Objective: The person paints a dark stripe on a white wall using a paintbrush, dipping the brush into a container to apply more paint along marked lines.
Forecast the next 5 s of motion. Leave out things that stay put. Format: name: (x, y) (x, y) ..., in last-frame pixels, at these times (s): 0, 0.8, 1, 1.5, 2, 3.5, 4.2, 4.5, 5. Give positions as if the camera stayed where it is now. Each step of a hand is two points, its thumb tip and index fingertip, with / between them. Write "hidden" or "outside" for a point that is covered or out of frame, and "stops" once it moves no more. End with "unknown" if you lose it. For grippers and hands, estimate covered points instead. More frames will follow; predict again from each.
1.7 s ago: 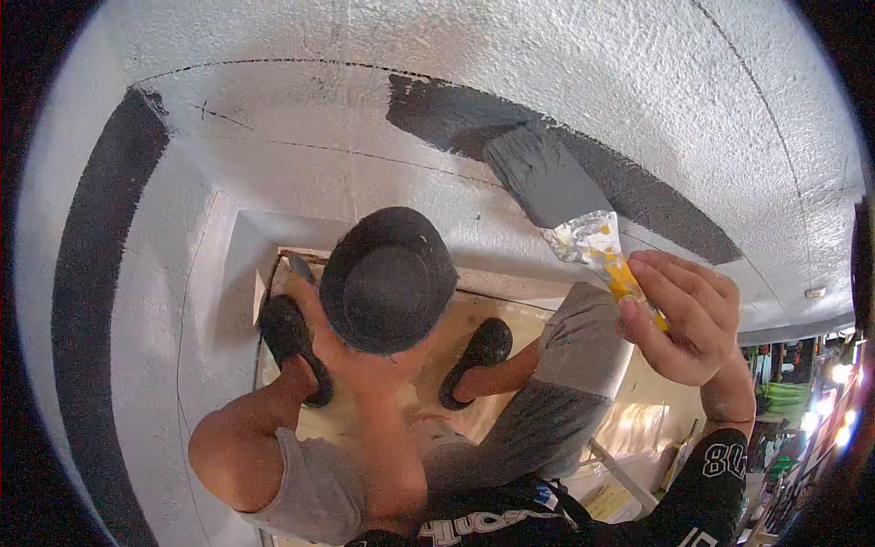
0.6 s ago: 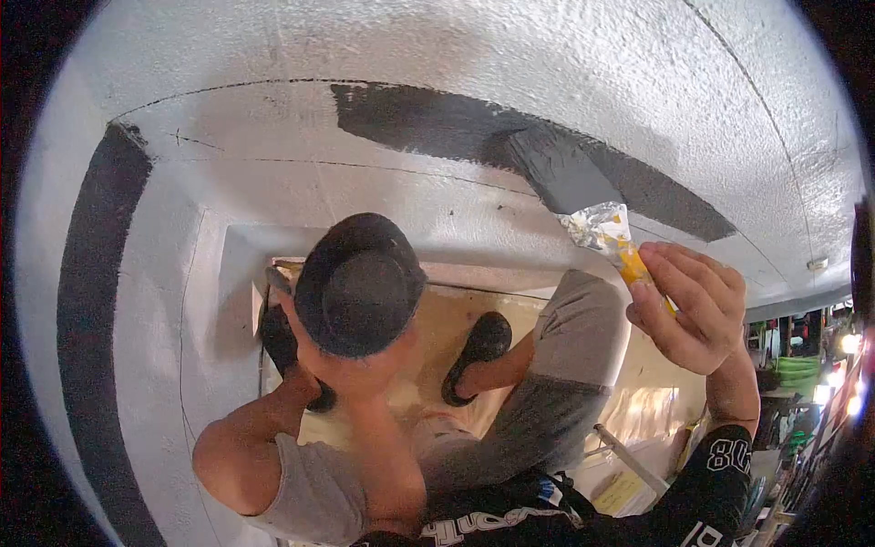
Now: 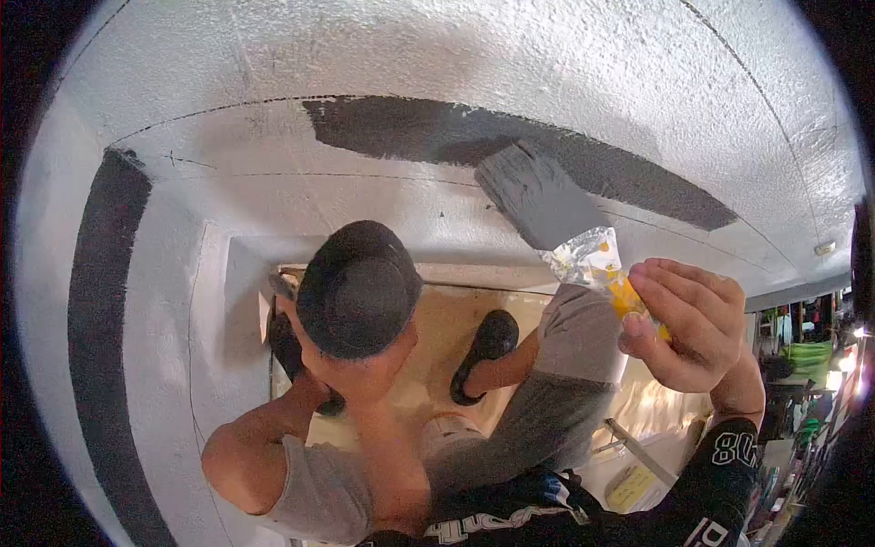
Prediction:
paintbrush with yellow and red handle: (587, 258) (605, 224) (616, 227) (644, 235) (593, 252) (649, 238) (683, 253) (689, 254) (707, 261)
round paint-stained container: (358, 290) (360, 289) (360, 290) (364, 291) (364, 293) (372, 292) (386, 296) stops
left hand: (402, 318)/(287, 287) (406, 316)/(287, 292) (406, 317)/(291, 288) (408, 315)/(297, 289) (403, 318)/(286, 292) (413, 317)/(302, 290) (429, 317)/(352, 290) (432, 313)/(354, 285) (426, 310)/(346, 285)
right hand: (630, 319)/(629, 318) (641, 284)/(644, 280) (650, 285)/(655, 282) (666, 296)/(677, 287) (642, 313)/(637, 309) (679, 293)/(683, 287) (702, 305)/(708, 300) (704, 310)/(713, 301) (716, 314)/(729, 304)

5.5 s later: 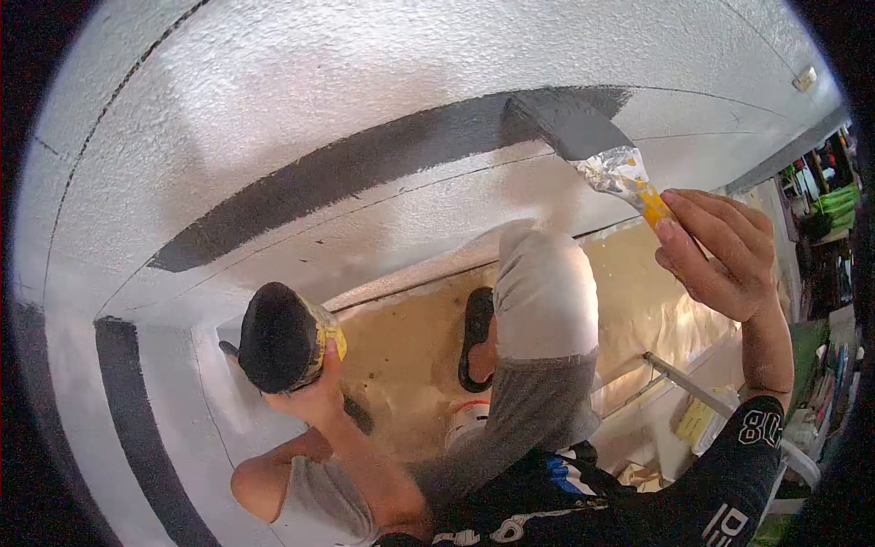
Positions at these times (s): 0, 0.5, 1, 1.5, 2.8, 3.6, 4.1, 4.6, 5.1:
paintbrush with yellow and red handle: (615, 171) (641, 170) (666, 167) (682, 167) (695, 195) (707, 167) (674, 180) (718, 174) (751, 181)
left hand: (321, 342)/(260, 341) (328, 340)/(263, 340) (321, 338)/(263, 340) (328, 336)/(261, 336) (326, 336)/(267, 335) (335, 339)/(268, 336) (335, 337)/(266, 334) (333, 337)/(270, 334) (343, 336)/(268, 333)
right hand: (661, 243)/(666, 224) (678, 241)/(684, 224) (699, 236)/(705, 218) (710, 235)/(716, 215) (714, 261)/(722, 246) (723, 231)/(730, 212) (690, 250)/(698, 235) (726, 239)/(736, 219) (750, 229)/(763, 216)

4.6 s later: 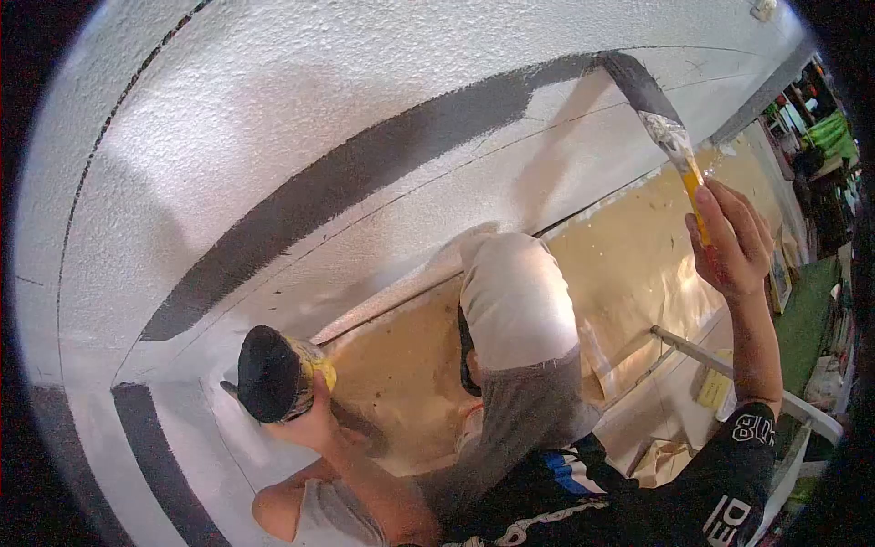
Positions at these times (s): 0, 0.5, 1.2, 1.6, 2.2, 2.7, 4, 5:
paintbrush with yellow and red handle: (667, 137) (714, 135) (598, 186) (616, 155) (574, 176) (608, 144) (574, 173) (339, 289)
round paint-stained container: (283, 375) (280, 377) (269, 397) (273, 400) (273, 402) (273, 402) (247, 450) (251, 482)
left hand: (311, 372)/(254, 378) (313, 371)/(252, 377) (298, 392)/(246, 398) (299, 396)/(256, 402) (296, 395)/(252, 404) (294, 396)/(252, 406) (278, 450)/(234, 457) (280, 475)/(237, 490)
right hand: (692, 211)/(696, 188) (722, 192)/(735, 174) (613, 257)/(648, 228) (628, 224)/(653, 200) (602, 246)/(625, 218) (682, 197)/(653, 177) (605, 247)/(613, 213) (373, 349)/(381, 318)

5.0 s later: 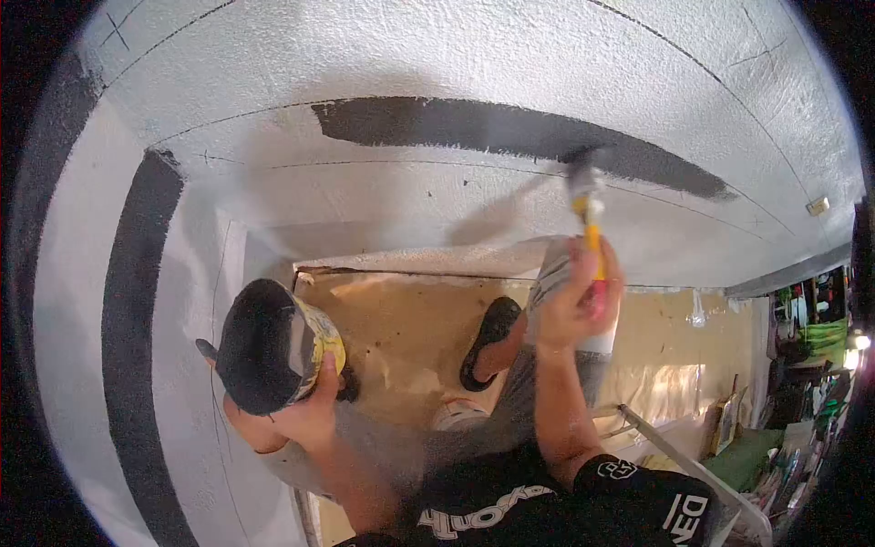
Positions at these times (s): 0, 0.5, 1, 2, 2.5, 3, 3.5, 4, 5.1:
paintbrush with yellow and red handle: (588, 205) (512, 192) (642, 216) (250, 188) (345, 174) (330, 197) (269, 186) (371, 188) (246, 227)
round paint-stained container: (278, 347) (278, 348) (279, 347) (257, 393) (249, 393) (250, 396) (251, 399) (253, 397) (249, 392)
left hand: (321, 355)/(252, 349) (321, 354)/(249, 344) (319, 356)/(253, 349) (299, 384)/(236, 382) (302, 381)/(235, 380) unknown
right hand: (587, 255)/(600, 239) (520, 257)/(537, 233) (646, 273)/(653, 257) (274, 231)/(271, 207) (366, 221)/(367, 197) (358, 244)/(362, 220) (296, 228)/(293, 207) (400, 252)/(405, 225) (293, 255)/(294, 229)

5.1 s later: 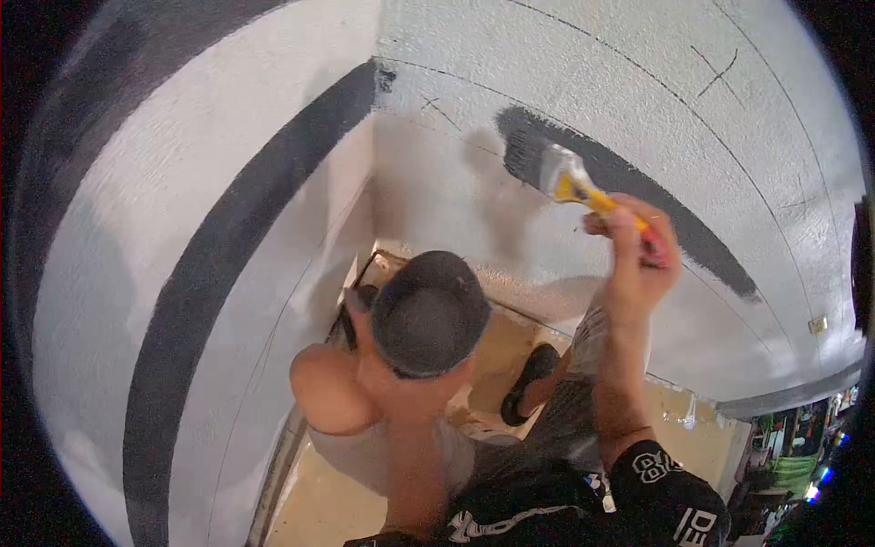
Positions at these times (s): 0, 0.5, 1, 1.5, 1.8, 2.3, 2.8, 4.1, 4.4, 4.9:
paintbrush with yellow and red handle: (569, 178) (556, 280) (598, 263) (564, 206) (542, 218) (568, 212) (513, 227) (524, 240) (510, 257) (509, 236)
round paint-stained container: (429, 315) (475, 313) (529, 298) (495, 243) (481, 245) (474, 257) (469, 264) (452, 268) (449, 272) (460, 276)
left hand: (465, 346)/(359, 298) (502, 336)/(423, 283) (542, 324)/(456, 255) (511, 273)/(431, 190) (508, 289)/(431, 205) (490, 283)/(418, 214) (486, 290)/(428, 218) (469, 318)/(382, 233) (465, 308)/(395, 230) (483, 314)/(411, 231)
right hand: (614, 211)/(612, 198) (643, 249)/(627, 240) (655, 225)/(639, 230) (643, 169)/(614, 175) (611, 176)/(595, 183) (640, 167)/(614, 178) (579, 185)/(557, 196) (562, 277)/(566, 241) (592, 208)/(568, 209) (580, 180)/(549, 196)

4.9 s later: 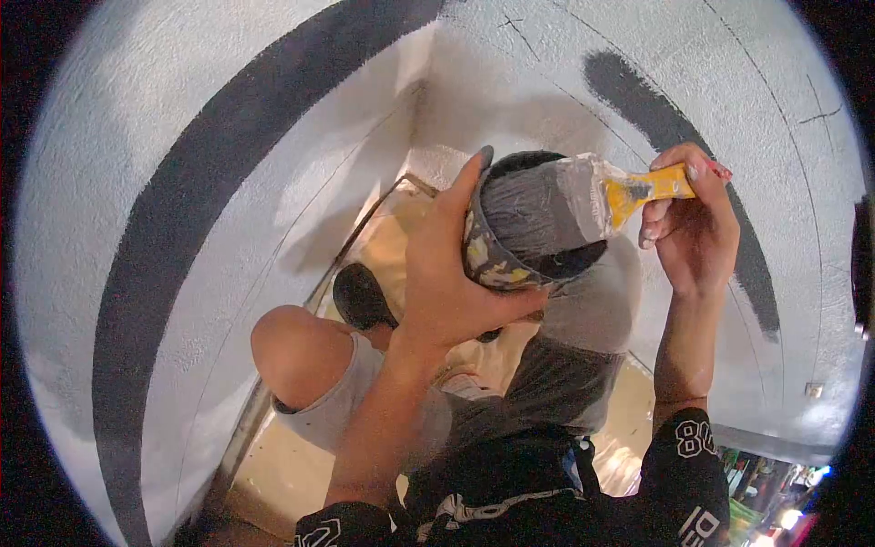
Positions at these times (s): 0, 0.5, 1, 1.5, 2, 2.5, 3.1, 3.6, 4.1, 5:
paintbrush with yellow and red handle: (602, 196) (607, 202) (627, 199) (626, 194) (623, 194) (617, 199) (632, 205) (634, 210) (633, 207) (653, 223)
round paint-stained container: (530, 228) (540, 227) (535, 218) (530, 222) (534, 222) (532, 226) (559, 230) (575, 234) (577, 235) (585, 240)
left hand: (543, 280)/(481, 157) (560, 283)/(485, 160) (554, 270)/(479, 159) (558, 280)/(480, 165) (570, 295)/(474, 158) (562, 286)/(482, 167) (583, 283)/(508, 156) (590, 289)/(529, 162) (599, 295)/(533, 164) (600, 314)/(544, 172)
right hand: (701, 161)/(658, 164) (713, 169)/(672, 170) (719, 182)/(681, 180) (722, 181)/(681, 175) (716, 174)/(679, 169) (715, 178)/(674, 174) (728, 190)/(687, 183) (729, 208)/(692, 199) (734, 214)/(698, 197) (750, 227)/(714, 212)

